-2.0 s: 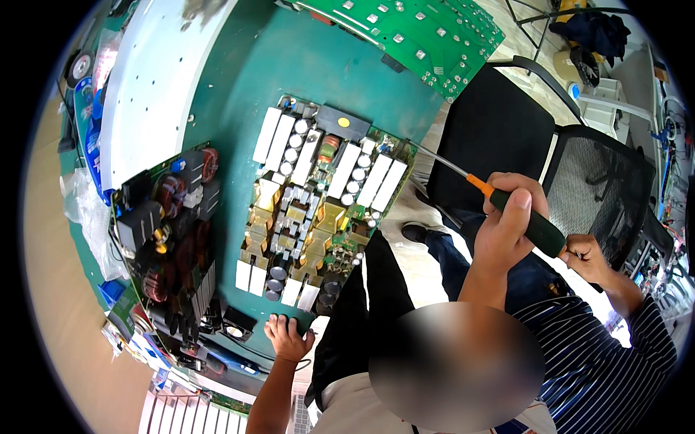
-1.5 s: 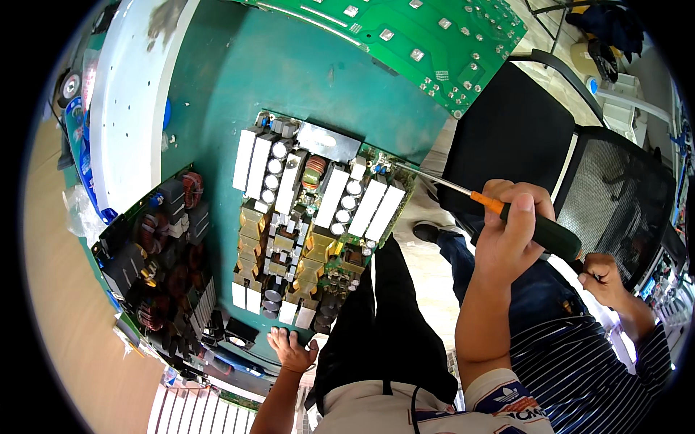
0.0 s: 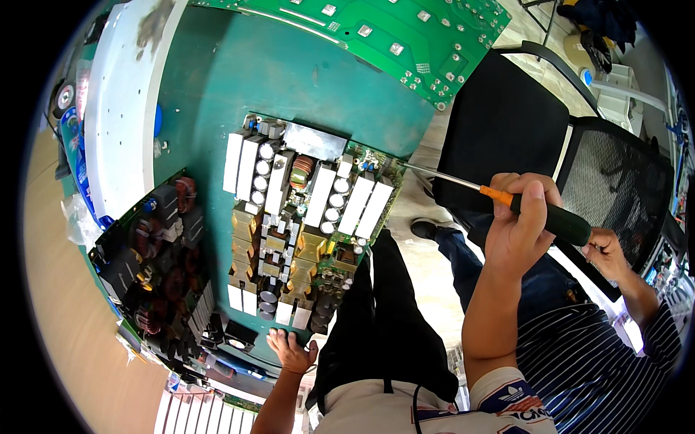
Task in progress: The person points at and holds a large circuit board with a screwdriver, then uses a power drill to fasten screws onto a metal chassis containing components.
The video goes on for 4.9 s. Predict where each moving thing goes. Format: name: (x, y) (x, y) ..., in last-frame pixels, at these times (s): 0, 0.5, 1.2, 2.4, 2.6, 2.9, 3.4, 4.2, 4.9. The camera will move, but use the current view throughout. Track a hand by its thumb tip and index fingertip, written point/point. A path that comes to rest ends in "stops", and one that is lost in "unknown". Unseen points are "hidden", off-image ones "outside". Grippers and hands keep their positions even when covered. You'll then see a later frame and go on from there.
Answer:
screwdriver with green and orange handle: (501, 196) (499, 197) (448, 172) (352, 163) (341, 170) (344, 169) (302, 205) (335, 244) (328, 276)
left hand: (311, 342)/(291, 332) (313, 342)/(292, 333) (319, 340)/(302, 332) (321, 341)/(306, 333) stops
right hand: (534, 185)/(514, 188) (541, 193)/(517, 191) (507, 169)/(488, 154) (349, 133)/(369, 135) (342, 145)/(359, 143) (352, 141)/(358, 138) (298, 192)/(317, 186) (333, 264)/(352, 239) (325, 296)/(343, 264)

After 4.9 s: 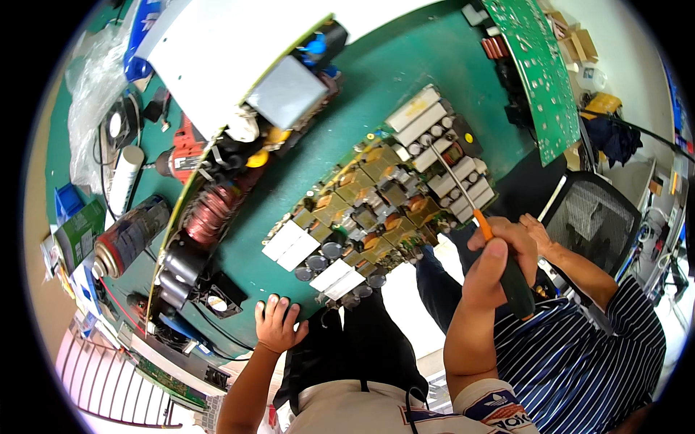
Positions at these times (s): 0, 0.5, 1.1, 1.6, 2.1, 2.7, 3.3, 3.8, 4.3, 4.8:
screwdriver with green and orange handle: (485, 230) (436, 205) (378, 219) (356, 245) (360, 274) (478, 240) (476, 244) (488, 237) (500, 225) (497, 226)
left hand: (304, 321)/(295, 308) (308, 323)/(301, 308) (309, 323)/(303, 307) (309, 321)/(304, 303) (306, 321)/(302, 303) (300, 321)/(292, 302) (300, 322)/(286, 302) (297, 322)/(285, 302) (292, 320)/(280, 300) (291, 320)/(278, 301)
right hand: (491, 242)/(492, 226) (442, 204)/(450, 200) (376, 207)/(387, 207) (347, 239)/(363, 238) (352, 271)/(361, 269) (480, 248)/(490, 237) (465, 252)/(479, 247) (480, 247)/(490, 238) (521, 237)/(508, 224) (519, 242)/(506, 226)

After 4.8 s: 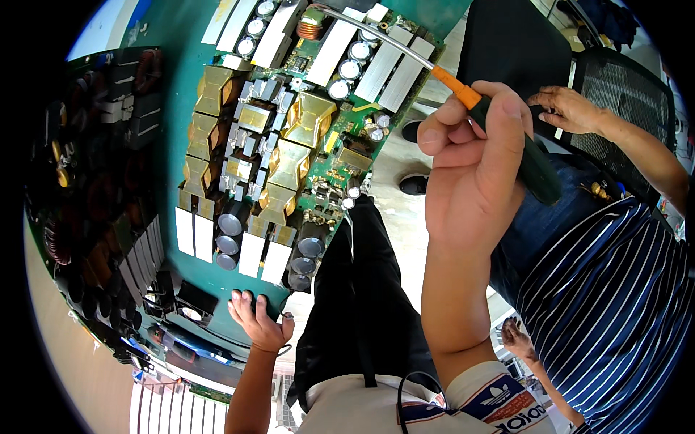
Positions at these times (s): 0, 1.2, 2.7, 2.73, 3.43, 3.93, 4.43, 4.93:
screwdriver with green and orange handle: (458, 90) (448, 63) (444, 62) (443, 63) (336, 119) (370, 92) (374, 120) (356, 130)
left hand: (284, 312)/(259, 295) (295, 313)/(274, 296) (294, 313)/(274, 296) (294, 313)/(274, 296) (295, 313)/(274, 295) (295, 313)/(276, 296) (301, 316)/(285, 298) (306, 320)/(291, 301)
right hand: (514, 104)/(480, 88) (501, 72)/(469, 64) (491, 70)/(472, 62) (485, 74)/(470, 65) (327, 151)/(340, 127) (349, 131)/(380, 102) (366, 154)/(397, 128) (344, 155)/(379, 125)

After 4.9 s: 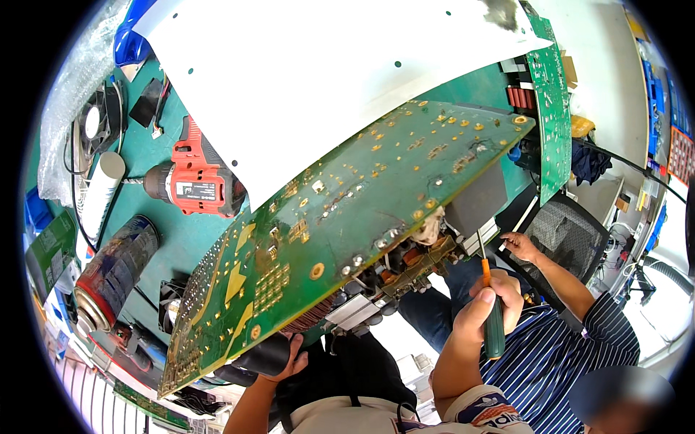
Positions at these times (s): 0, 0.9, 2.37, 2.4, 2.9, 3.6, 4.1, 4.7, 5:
screwdriver with green and orange handle: (488, 280) (487, 270) (495, 265) (495, 266) (489, 300) (462, 337) (434, 264) (434, 251) (432, 252)
large circuit board with silver heatsinks and yellow transformers: (407, 271) (407, 271) (407, 271) (407, 271) (407, 271) (407, 271) (407, 271) (399, 244) (399, 245)
left hand: (305, 355)/(297, 337) (297, 351)/(287, 334) (298, 350)/(286, 333) (298, 350)/(285, 332) (297, 348)/(285, 330) (296, 348)/(288, 328) (321, 371)/(318, 362) (342, 323)/(337, 305) (346, 313)/(341, 292)
right hand: (485, 290)/(494, 281) (486, 283)/(491, 274) (489, 276)/(496, 270) (488, 276)/(496, 269) (498, 316)/(498, 301) (462, 325)/(455, 322) (430, 266)/(444, 251) (431, 260)/(440, 242) (435, 257)/(441, 253)

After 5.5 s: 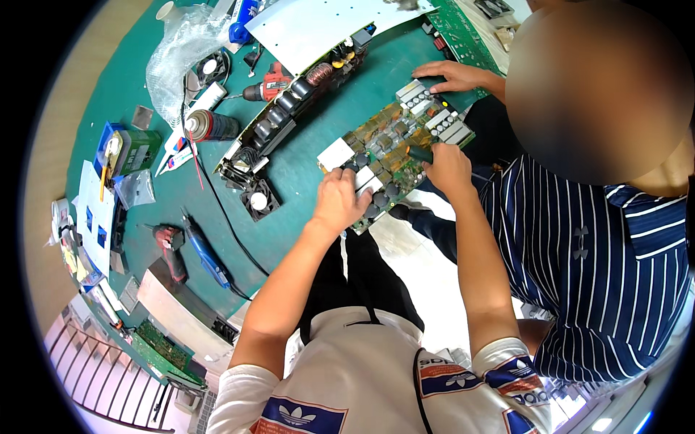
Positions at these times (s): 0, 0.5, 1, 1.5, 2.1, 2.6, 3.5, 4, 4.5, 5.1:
screwdriver with green and orange handle: (427, 156) (422, 129) (417, 99) (453, 179) (422, 199) (434, 209) (430, 184) (434, 183) (436, 199) (471, 200)
large circuit board with silver heatsinks and yellow transformers: (395, 142) (393, 150) (386, 126) (390, 116) (392, 122) (381, 142) (391, 145) (384, 140) stops
left hand: (368, 190)/(352, 181) (372, 188)/(359, 179) (361, 169)/(343, 150) (346, 168)/(333, 147) (352, 165)/(333, 154) (347, 192)/(339, 191) (344, 179)/(335, 178) (325, 150)/(330, 153) (329, 148)/(317, 123) (314, 253)/(310, 234)
right hand: (430, 165)/(436, 161) (428, 136)/(429, 126) (404, 103)/(407, 95) (438, 166)/(437, 173) (412, 185)/(407, 189) (425, 192)/(420, 192) (419, 177)/(415, 164) (425, 183)/(418, 163) (429, 190)/(426, 182) (467, 223)/(475, 209)

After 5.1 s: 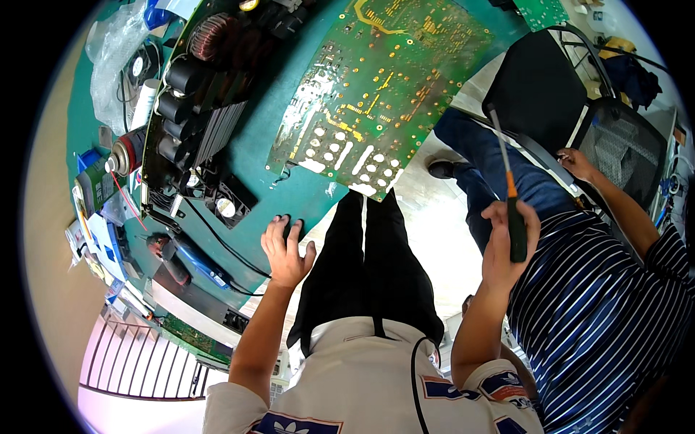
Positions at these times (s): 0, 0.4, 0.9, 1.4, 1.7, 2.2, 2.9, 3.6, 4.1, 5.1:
screwdriver with green and orange handle: (511, 187) (453, 244) (419, 259) (416, 253) (401, 245) (394, 235) (395, 186) (364, 152) (379, 128) (376, 129)
right hand: (501, 225)/(516, 200) (452, 285)/(462, 257) (424, 286)/(435, 264) (416, 284)/(426, 262) (406, 278)/(416, 254) (401, 268)/(410, 243) (394, 229)/(407, 201) (369, 195)/(379, 166) (378, 170)/(394, 136) (373, 170)/(387, 141)

